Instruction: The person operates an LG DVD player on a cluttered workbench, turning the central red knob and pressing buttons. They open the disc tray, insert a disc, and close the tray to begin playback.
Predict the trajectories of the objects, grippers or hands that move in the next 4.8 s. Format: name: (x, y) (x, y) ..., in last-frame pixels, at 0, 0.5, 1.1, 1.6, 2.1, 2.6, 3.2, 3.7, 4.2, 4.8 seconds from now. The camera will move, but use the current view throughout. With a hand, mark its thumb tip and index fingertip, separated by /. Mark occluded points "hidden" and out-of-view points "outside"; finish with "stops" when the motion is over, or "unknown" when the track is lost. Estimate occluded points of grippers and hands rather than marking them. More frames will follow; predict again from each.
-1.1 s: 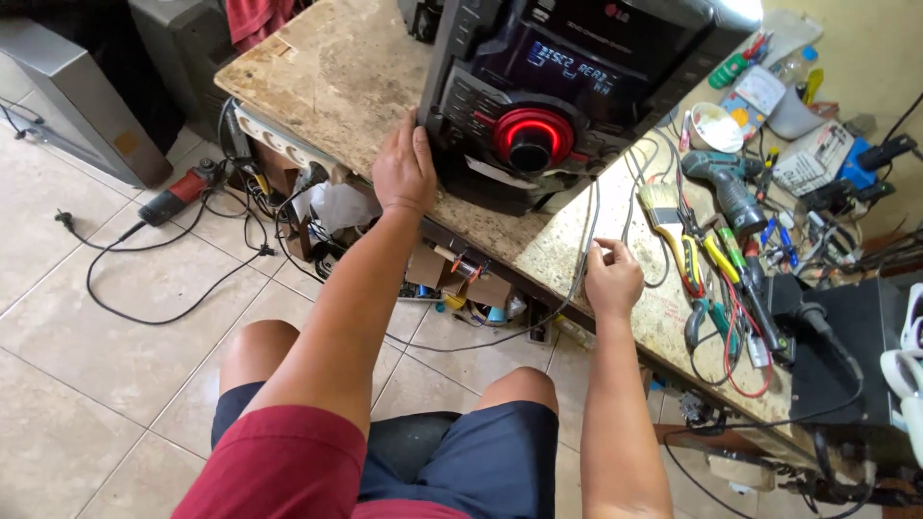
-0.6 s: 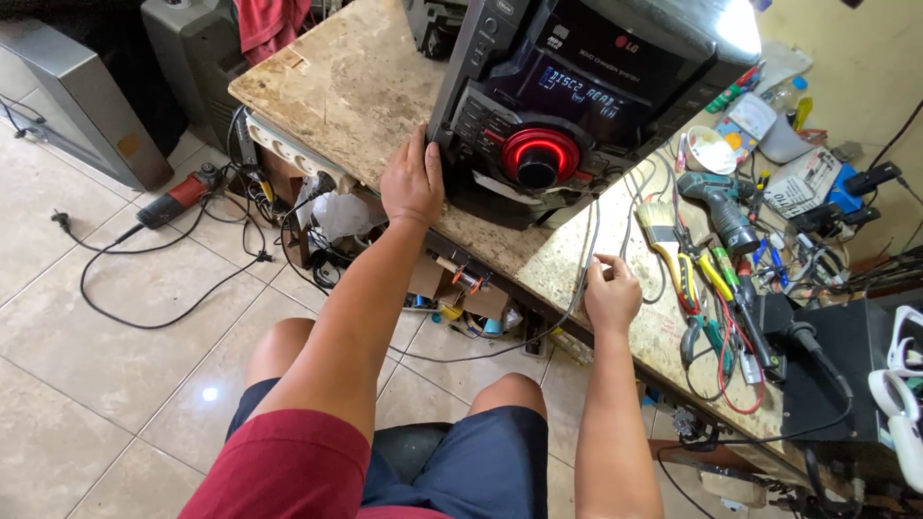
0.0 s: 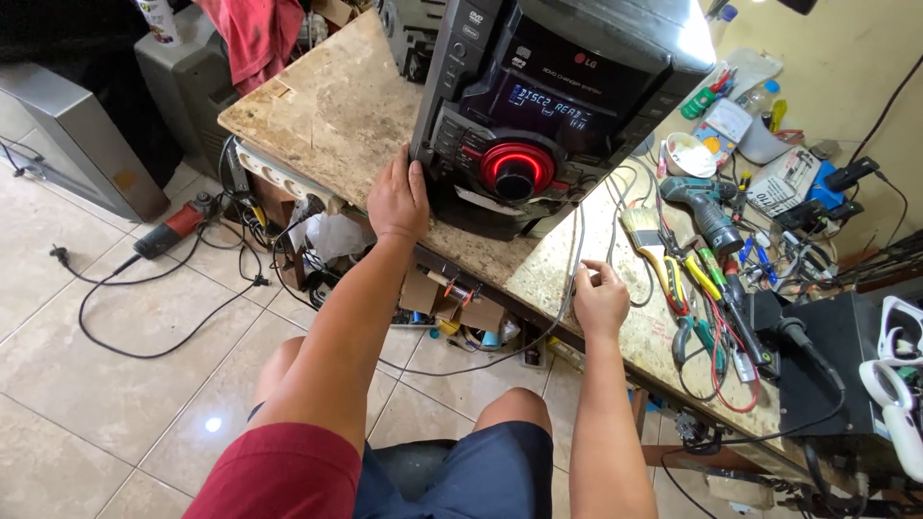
right hand: (577, 271)/(578, 268) (577, 270)/(577, 267) (577, 270)/(577, 267) (578, 271)/(577, 268) (578, 272)/(578, 269) (579, 274)/(579, 269) (574, 236)/(596, 225) (560, 218)/(572, 209) (566, 208)/(574, 199) (563, 217)/(578, 206)

